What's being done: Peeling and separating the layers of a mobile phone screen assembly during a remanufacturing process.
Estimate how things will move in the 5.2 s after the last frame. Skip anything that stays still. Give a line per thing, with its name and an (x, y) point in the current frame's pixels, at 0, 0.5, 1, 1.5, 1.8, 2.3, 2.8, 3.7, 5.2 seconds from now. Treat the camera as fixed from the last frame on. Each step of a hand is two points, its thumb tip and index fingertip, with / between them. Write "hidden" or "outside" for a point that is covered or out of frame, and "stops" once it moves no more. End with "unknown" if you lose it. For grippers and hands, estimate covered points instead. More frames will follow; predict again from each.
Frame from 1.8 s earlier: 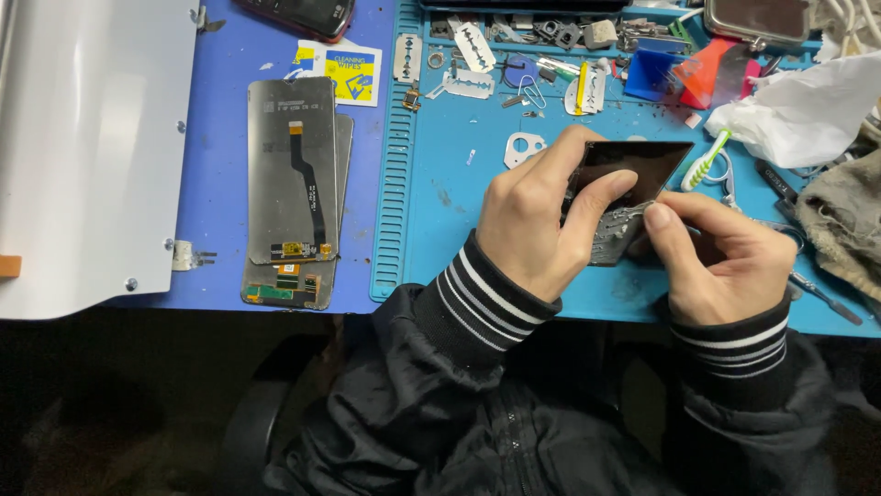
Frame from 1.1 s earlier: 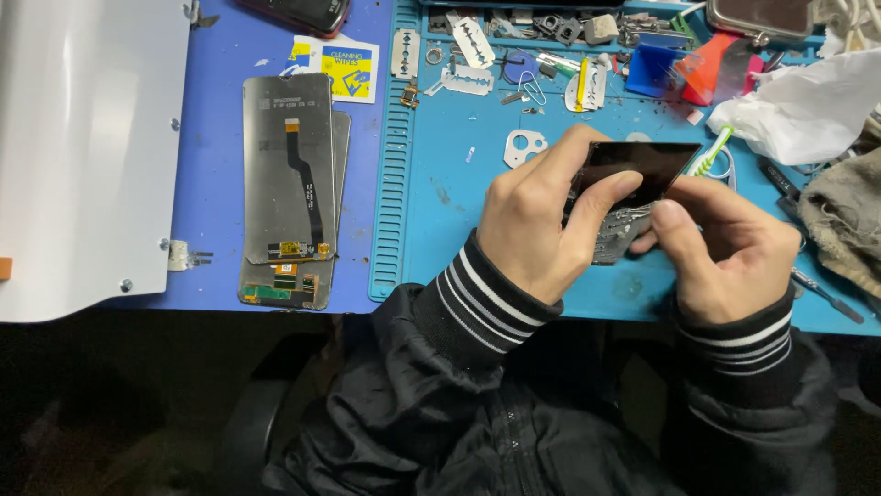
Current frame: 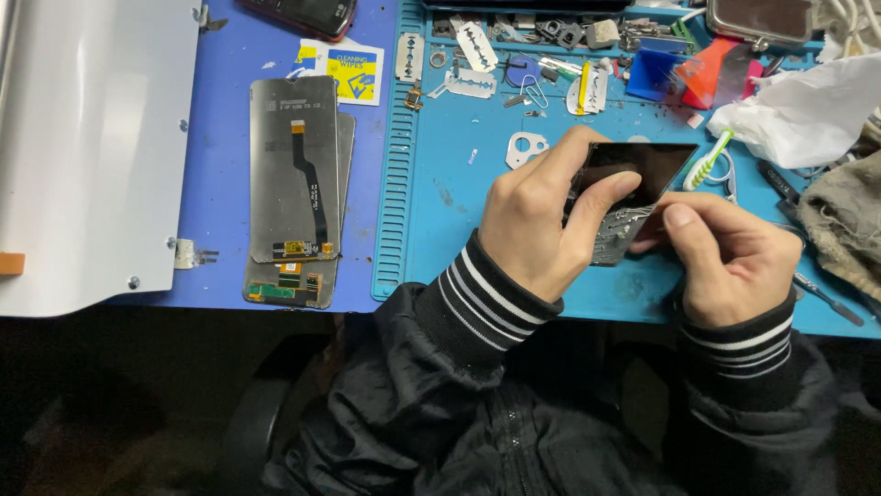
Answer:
right hand: (665, 208)/(654, 199) (650, 210)/(652, 211) (648, 212)/(654, 207) (650, 210)/(654, 207) (667, 199)/(667, 178) (650, 210)/(672, 179) (656, 210)/(652, 213) (663, 195)/(666, 203) (647, 201)/(654, 206)

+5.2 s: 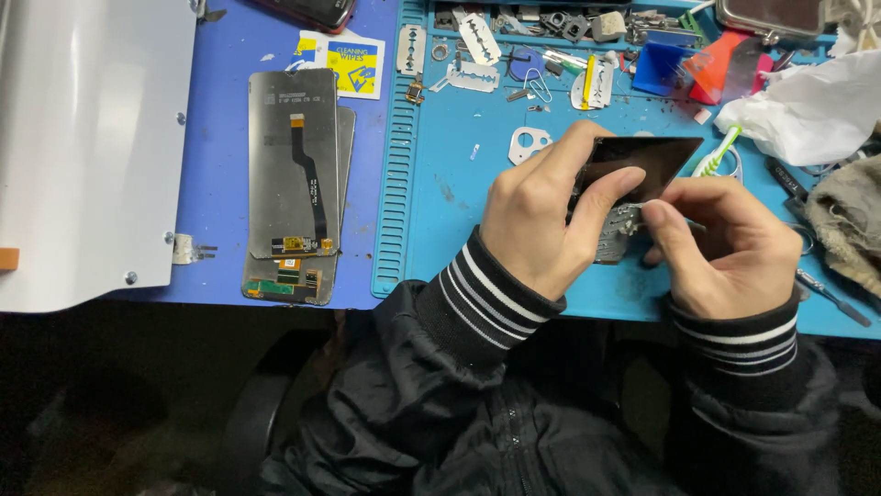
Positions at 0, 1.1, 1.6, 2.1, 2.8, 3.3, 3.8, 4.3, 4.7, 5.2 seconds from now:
right hand: (652, 200)/(660, 204) (643, 200)/(657, 212) (645, 204)/(658, 208) (641, 200)/(656, 209) (631, 215)/(658, 210) (627, 216)/(650, 224) (627, 213)/(653, 215) (620, 221)/(648, 214) (622, 212)/(636, 192) (703, 178)/(697, 174)

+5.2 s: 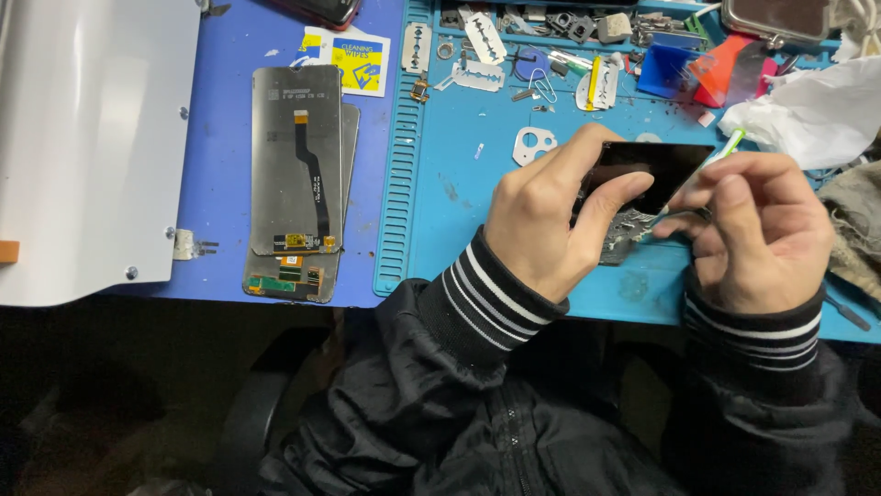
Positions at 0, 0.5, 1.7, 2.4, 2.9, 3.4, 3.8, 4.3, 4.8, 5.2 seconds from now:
right hand: (709, 182)/(703, 177) (650, 204)/(667, 205) (633, 219)/(633, 205) (631, 210)/(647, 218) (652, 200)/(661, 221) (645, 203)/(662, 220) (633, 222)/(650, 208) (633, 215)/(652, 214) (655, 203)/(661, 211) (651, 211)/(657, 210)

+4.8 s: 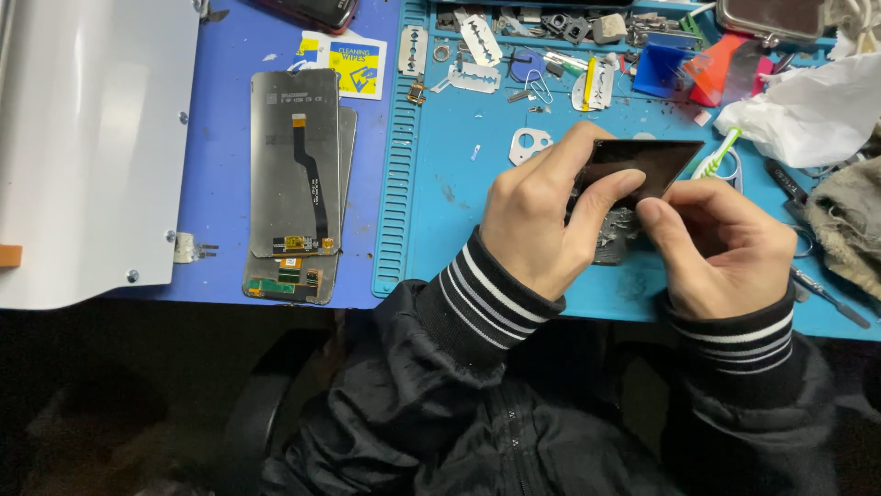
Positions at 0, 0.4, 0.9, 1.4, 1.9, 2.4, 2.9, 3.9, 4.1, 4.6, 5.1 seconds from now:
black phone screen panel: (628, 190) (626, 190) (628, 191) (627, 192) (629, 193) (625, 192) (634, 192) (639, 199) stops
left hand: (636, 172)/(612, 162) (634, 172)/(611, 162) (636, 174)/(614, 163) (635, 172)/(612, 160) (637, 174)/(612, 163) (635, 172)/(611, 167) (646, 182)/(629, 137) (673, 208)/(626, 177) (659, 217)/(630, 190) (655, 223)/(638, 182) (662, 224)/(653, 162)
right hand: (654, 201)/(660, 210) (650, 210)/(656, 209) (658, 206)/(657, 215) (650, 211)/(654, 213) (650, 214)/(651, 217) (648, 215)/(654, 210) (662, 205)/(665, 212) (668, 212)/(670, 215) (670, 211)/(674, 215) (664, 213)/(670, 219) (670, 209)/(678, 216)

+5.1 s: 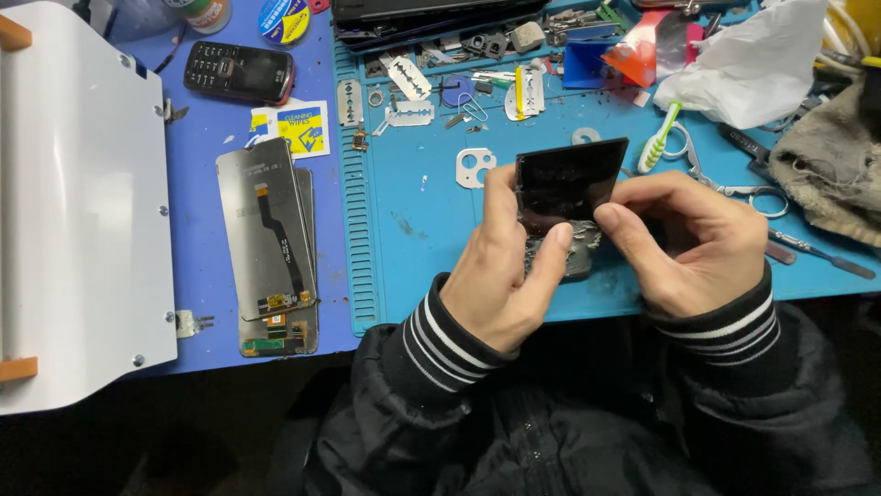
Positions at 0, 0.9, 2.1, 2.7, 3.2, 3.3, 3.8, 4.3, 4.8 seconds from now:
left hand: (570, 228)/(554, 171) (575, 234)/(554, 162) (575, 223)/(548, 160) (575, 232)/(556, 159) (572, 237)/(552, 159) (569, 240)/(548, 152) (570, 235)/(539, 134) (567, 231)/(545, 138) (575, 232)/(541, 142)

